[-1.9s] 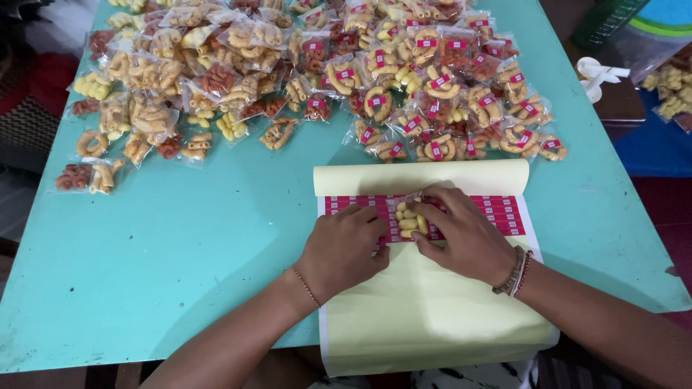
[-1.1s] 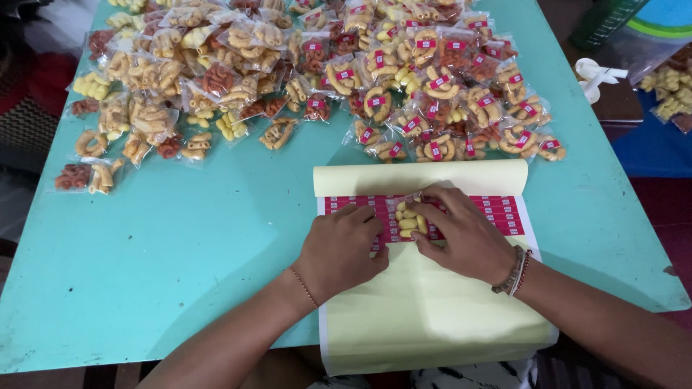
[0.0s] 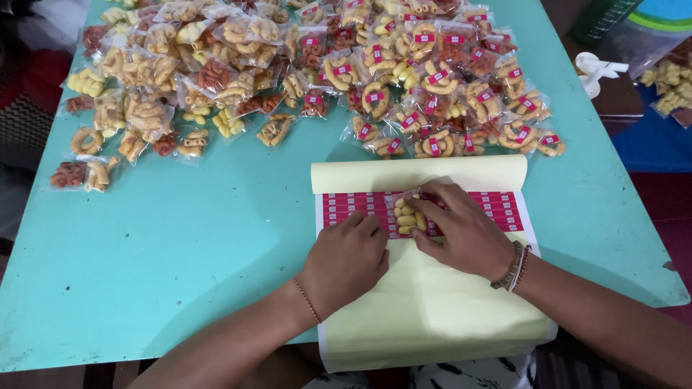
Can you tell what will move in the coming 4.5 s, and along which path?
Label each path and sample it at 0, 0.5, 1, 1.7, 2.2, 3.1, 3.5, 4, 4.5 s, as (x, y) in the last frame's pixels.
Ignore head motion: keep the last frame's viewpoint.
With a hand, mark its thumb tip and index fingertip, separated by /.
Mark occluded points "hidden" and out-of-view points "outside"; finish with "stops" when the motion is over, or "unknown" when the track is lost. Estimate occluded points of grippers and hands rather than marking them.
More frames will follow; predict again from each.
left hand: (380, 248)/(374, 246) (375, 241)/(369, 244) (378, 247)/(373, 246) (369, 245)/(366, 242) (378, 249)/(371, 243) (377, 247)/(369, 243) (373, 241)/(366, 242) (379, 242)/(375, 242) (371, 228)/(368, 224)

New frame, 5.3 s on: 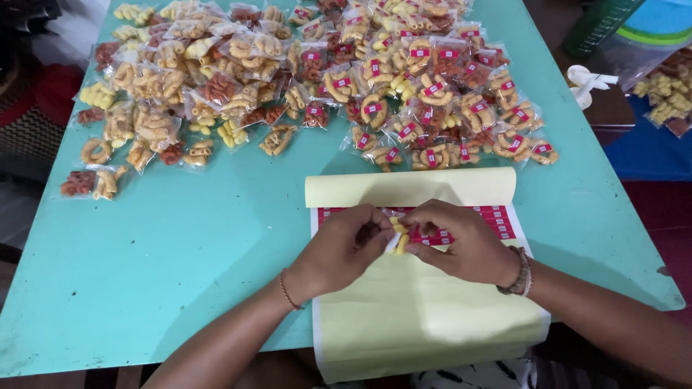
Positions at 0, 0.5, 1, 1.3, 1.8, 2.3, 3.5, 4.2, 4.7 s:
small red label sticker: (389, 232) (404, 233) (412, 223) (413, 223) (419, 225) (405, 241) (390, 233) stops
left hand: (386, 237)/(388, 233) (383, 229)/(399, 220) (390, 236)/(390, 228) (387, 233)/(388, 225) (363, 239)/(372, 232) (348, 256)/(361, 243) (351, 272)/(352, 270) (357, 270)/(359, 272) (350, 281)/(356, 276)
right hand: (411, 247)/(403, 223) (414, 234)/(412, 231) (426, 218)/(418, 215) (426, 220)/(419, 220) (427, 224)/(420, 217) (414, 243)/(403, 240) (404, 237)/(396, 239) stops

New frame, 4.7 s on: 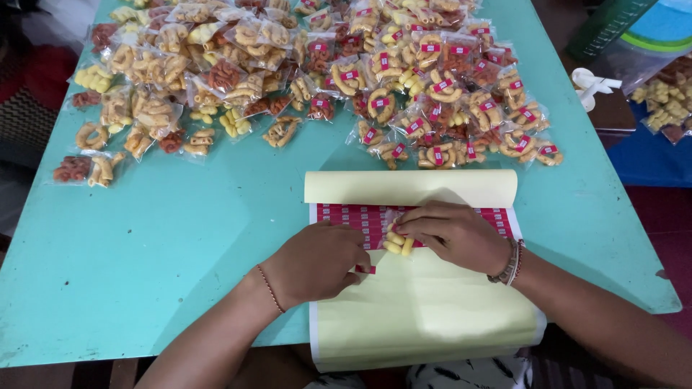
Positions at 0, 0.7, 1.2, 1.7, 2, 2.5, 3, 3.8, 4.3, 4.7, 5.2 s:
clear packet of yellow puff snacks: (398, 237) (399, 247) (400, 247) (400, 247) (401, 248) (401, 248) (402, 247) (405, 245) (412, 240) (425, 154) (413, 52)
small red label sticker: (398, 229) (396, 239) (398, 238) (401, 240) (404, 241) (404, 241) (404, 242) (411, 243) (415, 238) (428, 153) (415, 46)
left hand: (354, 276)/(360, 271) (384, 255)/(388, 238) (387, 256)/(391, 237) (387, 256)/(390, 240) (388, 256)/(391, 240) (386, 254)/(392, 241) (388, 255)/(392, 241) (382, 248)/(382, 244) (369, 299)/(368, 279) (369, 290)/(371, 266) (374, 275)/(366, 270)
right hand: (409, 231)/(399, 232) (408, 243)/(400, 242) (411, 242)/(404, 242) (422, 254)/(406, 248) (424, 266)/(417, 257) (426, 271)/(416, 258) (429, 276)/(414, 257) (406, 267)/(401, 241) (423, 260)/(404, 222) (433, 172)/(415, 132) (421, 66)/(407, 38)

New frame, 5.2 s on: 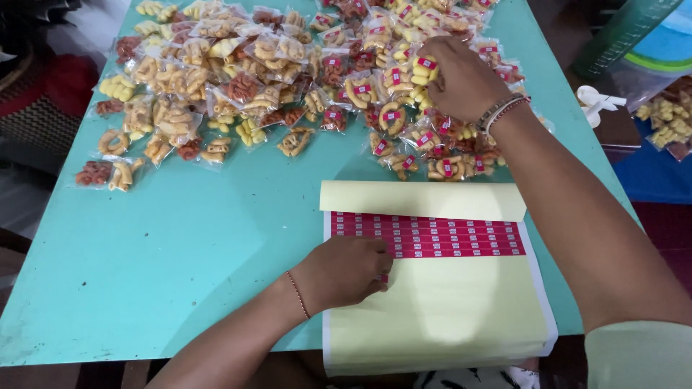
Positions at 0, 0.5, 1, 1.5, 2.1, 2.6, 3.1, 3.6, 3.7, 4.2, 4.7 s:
clear packet of tan tube and ring snacks: (294, 142) (294, 142) (289, 145) (340, 173) (422, 245) (421, 244) (420, 246) (419, 247) (417, 251) (414, 262) (410, 269)
small red label sticker: (384, 279) (382, 279) (381, 279) (379, 280) hidden hidden (376, 282) (380, 282) (380, 284) (396, 270) (409, 268)
left hand: (383, 284)/(376, 279) (383, 274)/(370, 279) (378, 280)/(379, 273) (377, 293)/(382, 275) (385, 280)/(382, 271) (382, 276)/(380, 269) (374, 289)/(377, 277) (374, 283)/(380, 281) (377, 283)/(382, 283) (388, 273)/(398, 272) (399, 262)/(417, 257)
right hand: (433, 83)/(419, 57) (367, 99)/(353, 73) (292, 157)/(294, 141) (359, 190)/(338, 168) (433, 272)/(423, 250) (434, 272)/(424, 252) (434, 273)/(425, 254) (436, 275)/(425, 257) (434, 278)/(426, 260) (432, 288)/(421, 278) (435, 294)/(419, 279)

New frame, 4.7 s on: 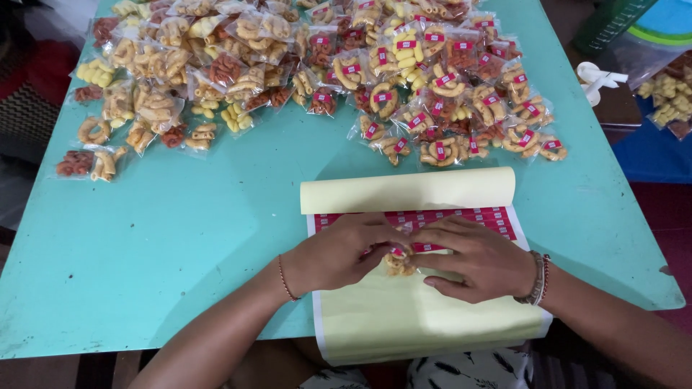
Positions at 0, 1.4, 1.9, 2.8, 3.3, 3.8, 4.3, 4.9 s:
left hand: (387, 248)/(406, 242) (389, 261)/(394, 236) (391, 255)/(391, 241) (390, 253)/(386, 245) (390, 253)/(386, 246) (389, 256)/(388, 244) (390, 262)/(387, 240) (391, 265)/(385, 241)
right hand: (426, 278)/(409, 264) (416, 254)/(414, 244) (411, 253)/(409, 243) (409, 255)/(411, 242) (414, 258)/(409, 250) (414, 260)/(412, 254) (417, 268)/(410, 255) (419, 269)/(409, 255)

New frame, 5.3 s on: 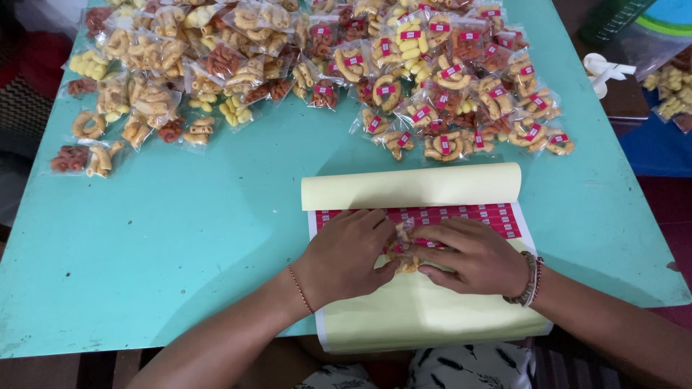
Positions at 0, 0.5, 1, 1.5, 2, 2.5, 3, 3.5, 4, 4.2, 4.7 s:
clear packet of tan tube and ring snacks: (403, 249) (403, 249) (404, 249) (405, 249) (406, 249) (405, 249) (435, 191) outside hidden hidden hidden
clear packet of tan curved snacks: (156, 102) (156, 102) (156, 102) (156, 102) (156, 102) (154, 99) (152, 97) (158, 98) (146, 69) (325, 162) (390, 238)
small red label sticker: (402, 247) (398, 249) hidden hidden hidden hidden (435, 186) outside hidden hidden hidden
left hand: (393, 261)/(387, 239) (395, 263)/(387, 239) (396, 263)/(387, 242) (396, 263)/(388, 241) (396, 264)/(389, 240) (190, 103)/(193, 109) (173, 120)/(143, 95) (177, 117)/(148, 100) (180, 98)/(134, 76) (318, 196)/(317, 145) (386, 283)/(392, 222)
right hand: (420, 266)/(407, 255) (416, 273)/(409, 253) (416, 272)/(407, 253) (416, 273)/(405, 254) (413, 272)/(407, 254) (411, 278)/(399, 254) (432, 221)/(436, 172) (427, 14)/outside (411, 39)/outside (385, 209)/(385, 203) (414, 262)/(405, 252)

